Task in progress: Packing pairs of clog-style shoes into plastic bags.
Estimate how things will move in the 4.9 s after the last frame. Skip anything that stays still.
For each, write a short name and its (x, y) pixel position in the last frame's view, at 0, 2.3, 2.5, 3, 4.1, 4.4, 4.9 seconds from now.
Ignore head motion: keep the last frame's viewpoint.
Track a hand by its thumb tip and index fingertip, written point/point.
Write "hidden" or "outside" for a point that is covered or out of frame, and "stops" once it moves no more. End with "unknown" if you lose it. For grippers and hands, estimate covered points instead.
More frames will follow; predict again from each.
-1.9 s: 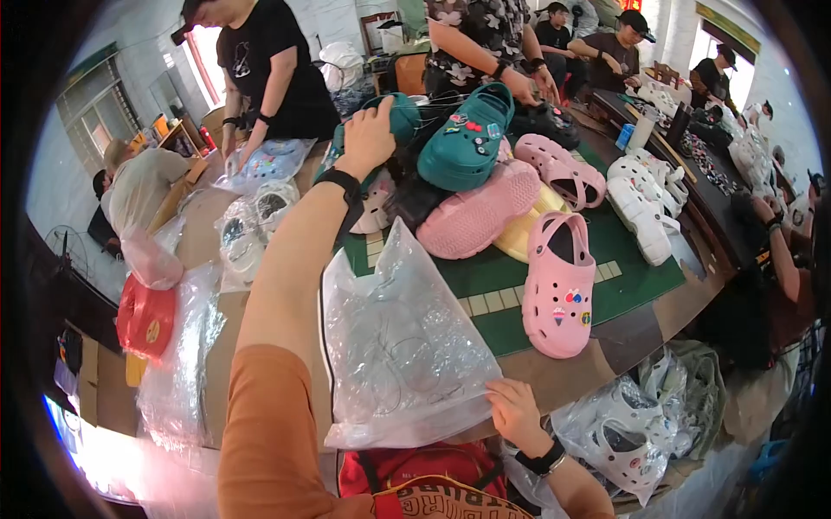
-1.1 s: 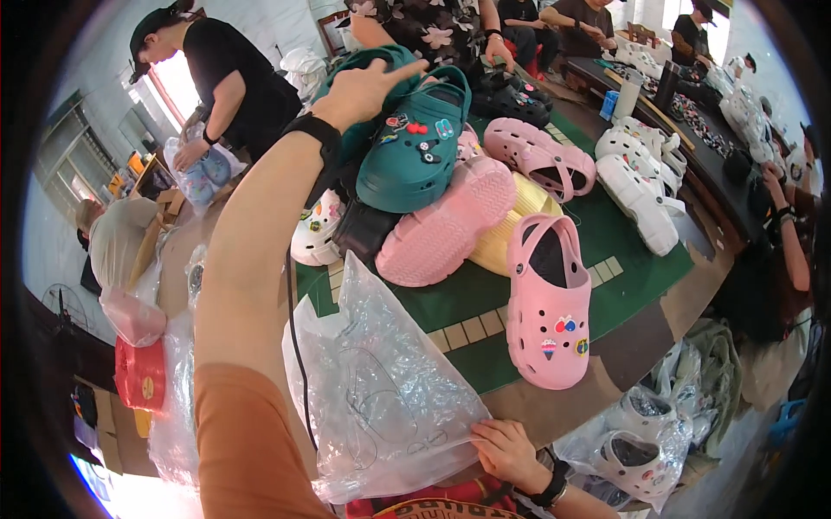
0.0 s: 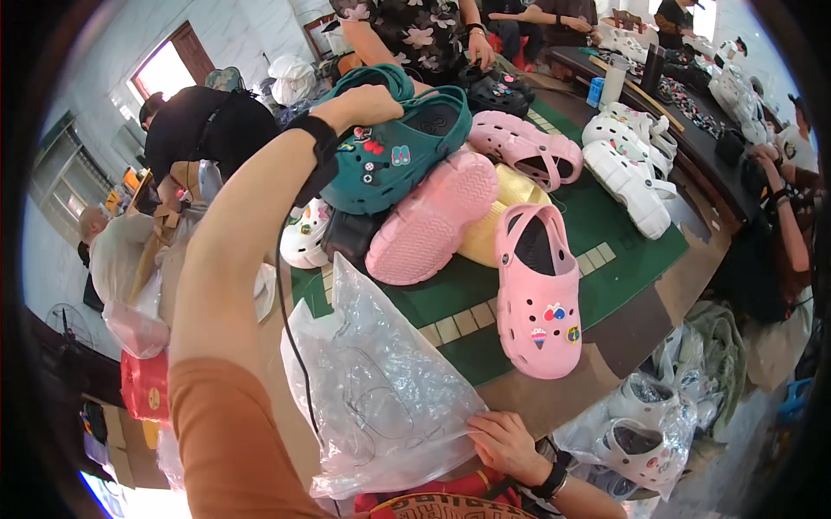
pair of teal clogs: (387, 143) (257, 430) (249, 439) (262, 412) (211, 430) (236, 491) (306, 486)
clear plastic bag: (377, 389) (404, 365) (405, 367) (396, 372) (337, 399) (269, 359) (261, 395)
left hand: (388, 119)/(388, 120) (222, 433)/(215, 414) (221, 450)/(208, 429) (267, 410)/(248, 408) (191, 442)/(183, 424) (193, 518)/(187, 487) (282, 489)/(275, 462)
right hand: (479, 442)/(471, 431) (505, 404)/(494, 388) (506, 406)/(494, 390) (503, 408)/(490, 395) (437, 424)/(427, 402) (328, 429)/(311, 396) (372, 467)/(317, 447)

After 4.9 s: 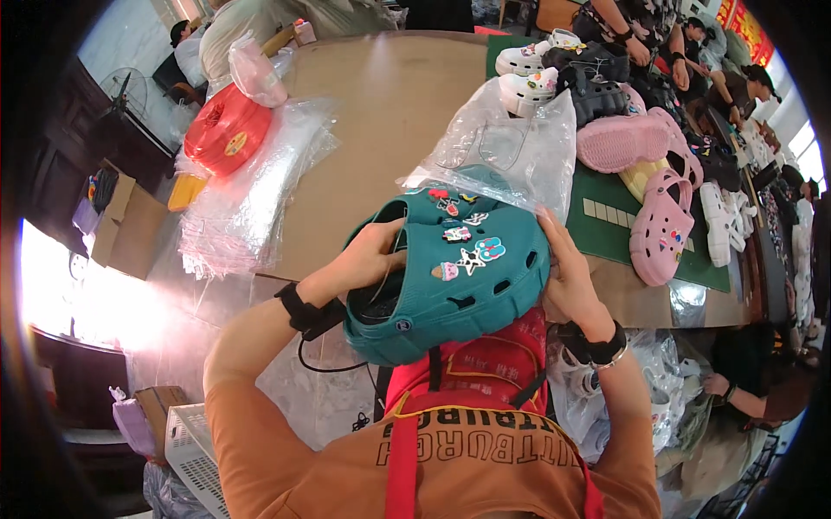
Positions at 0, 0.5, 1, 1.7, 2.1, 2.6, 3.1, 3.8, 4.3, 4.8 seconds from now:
pair of teal clogs: (448, 266) (443, 257) (453, 252) (455, 252) (457, 252) (481, 246) (503, 212) (498, 188) (486, 134) (466, 203)
clear plastic bag: (504, 149) (509, 165) (505, 176) (507, 191) (509, 190) (487, 148) (500, 133) (504, 152) (488, 147) (458, 229)
left hand: (417, 258)/(424, 229) (426, 250)/(420, 230) (446, 246)/(431, 230) (381, 183)/(386, 169) (411, 203)/(418, 190) (405, 173)/(407, 179) (392, 167)/(391, 170) (386, 20)/(382, 25) (352, 127)/(358, 120) (339, 288)/(342, 277)
right hand: (543, 265)/(541, 212) (537, 279)/(524, 235) (518, 286)/(505, 237) (514, 320)/(529, 287) (504, 304)/(530, 275) (567, 277)/(542, 266) (608, 208)/(593, 228) (657, 77)/(645, 105) (610, 182)/(598, 191) (525, 351)/(520, 348)

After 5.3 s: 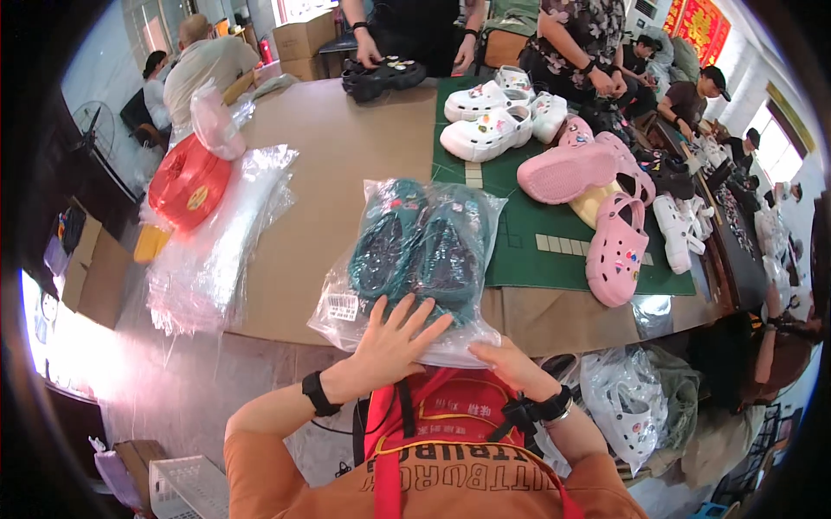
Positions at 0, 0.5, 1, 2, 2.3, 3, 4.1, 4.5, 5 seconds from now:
pair of teal clogs: (419, 249) (412, 250) (377, 256) (367, 218) (370, 207) (215, 130) (296, 131) stops
clear plastic bag: (413, 270) (406, 269) (378, 242) (368, 228) (378, 215) (210, 122) (296, 137) stops
clear plastic bag: hidden hidden hidden (750, 278) (750, 278) (750, 278) (750, 278) (750, 278) (578, 132)
left hand: (422, 364)/(446, 319) (368, 319)/(376, 299) (294, 217)/(301, 194) (343, 277)/(356, 259) (363, 304)/(357, 289) (167, 101)/(164, 109) (550, 288)/(562, 279) (597, 231)/(619, 202) (542, 171)/(537, 150)
right hand: (472, 344)/(457, 332) (432, 354)/(417, 358) (510, 334)/(503, 332) (521, 327)/(525, 321) (517, 326)/(521, 320) (522, 332)/(524, 323) (534, 336)/(536, 326) (684, 306)/(702, 295) (633, 289)/(633, 273)

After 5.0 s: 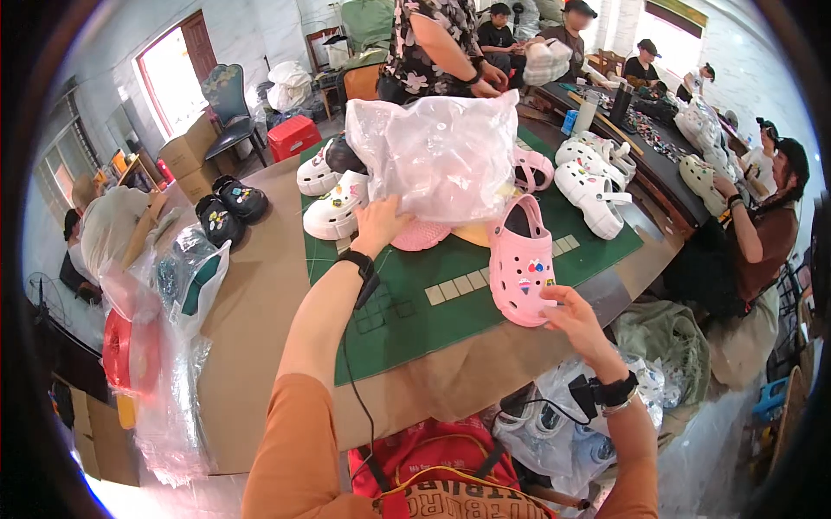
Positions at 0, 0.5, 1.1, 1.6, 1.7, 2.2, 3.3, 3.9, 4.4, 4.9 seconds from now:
clear plastic bag: (435, 156) (444, 287) (442, 364) (428, 367) (427, 365) (419, 366) (395, 345) (412, 360) (404, 354) (402, 348)
white clog with charms: (335, 208) (335, 208) (335, 208) (335, 208) (335, 208) (335, 208) (335, 208) (346, 209) (288, 232) (202, 314)
left hand: (411, 219)/(399, 198) (457, 380)/(450, 359) (383, 366)/(356, 335) (344, 390)/(334, 365) (335, 394)/(334, 374) (327, 402)/(327, 383) (302, 335)/(299, 316) (325, 204)/(310, 220) (253, 225)/(242, 218) (150, 312)/(151, 295)
right hand: (547, 311)/(544, 289) (488, 326)/(475, 306) (518, 337)/(501, 329) (517, 286)/(509, 286) (510, 278)/(507, 277) (505, 271)/(493, 271) (471, 420)/(447, 403) (470, 432)/(454, 409) (470, 427)/(455, 402) (466, 424)/(455, 397)

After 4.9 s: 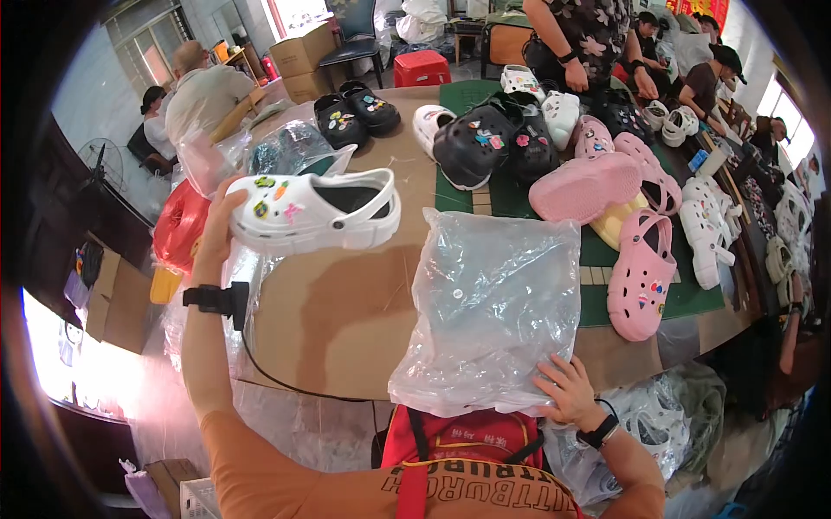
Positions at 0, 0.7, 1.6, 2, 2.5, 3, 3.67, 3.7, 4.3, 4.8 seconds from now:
clear plastic bag: (491, 311) (502, 312) (484, 314) (474, 312) (490, 289) (493, 293) (502, 294) (498, 292) (506, 300) (506, 300)
white clog with charms: (314, 211) (304, 264) stops
white clog with charms: (432, 127) (435, 155) (417, 190) (333, 239) (340, 289) (328, 280) (341, 292) (337, 293) (341, 296) (351, 300)
bagged pair of white clogs: (643, 426) (643, 426) (643, 426) (643, 426) (643, 426) (643, 426) (643, 426) (643, 426) (653, 444) (660, 410)
left hand: (242, 192)/(246, 175) (431, 183)/(426, 154) (381, 216)/(394, 202) (311, 217)/(324, 203) (346, 229)/(359, 213) (340, 224)/(354, 202) (294, 316)/(290, 285) (293, 314)/(290, 283) (293, 312)/(287, 290) (308, 318)/(296, 297)
right hand: (535, 409)/(536, 380) (547, 405)/(543, 382) (523, 393)/(526, 370) (535, 387)/(535, 370) (526, 368)/(526, 355) (533, 365)/(535, 346) (537, 375)/(535, 377) (535, 376)/(532, 377) (631, 397)/(662, 376) (670, 396)/(668, 395)

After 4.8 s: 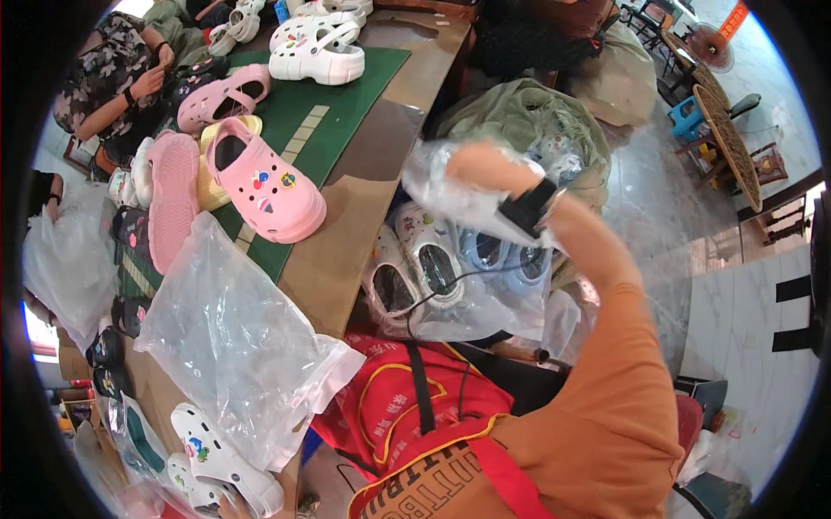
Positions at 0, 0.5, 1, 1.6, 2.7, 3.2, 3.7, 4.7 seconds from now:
white clog with charms: (225, 459) (224, 465) (220, 473) (226, 459) (225, 463) (209, 442) (224, 418) (204, 412)
bagged pair of white clogs: (470, 188) (550, 98) (536, 122) (536, 122) (536, 122) (536, 122) (536, 122) hidden
bagged pair of white clogs: (415, 270) (415, 270) (415, 270) (417, 268) (527, 141) (535, 144) stops
bagged pair of light blue clogs: (504, 262) (504, 262) (504, 262) (504, 262) (504, 262) (509, 243) (504, 236) (546, 86)
left hand: (234, 496)/(223, 494) (234, 500)/(225, 500) (234, 509)/(221, 507) (236, 498)/(223, 496) (232, 496)/(225, 501) (222, 476)/(212, 474) (225, 464)/(216, 460) (233, 483)/(224, 485)
right hand: (453, 174)/(452, 174) (586, 67)/(580, 62) (452, 215)/(443, 204) (442, 237)/(434, 221) (516, 175)/(523, 164) (530, 268)/(562, 254) (514, 269)/(509, 269) (530, 104)/(535, 109)

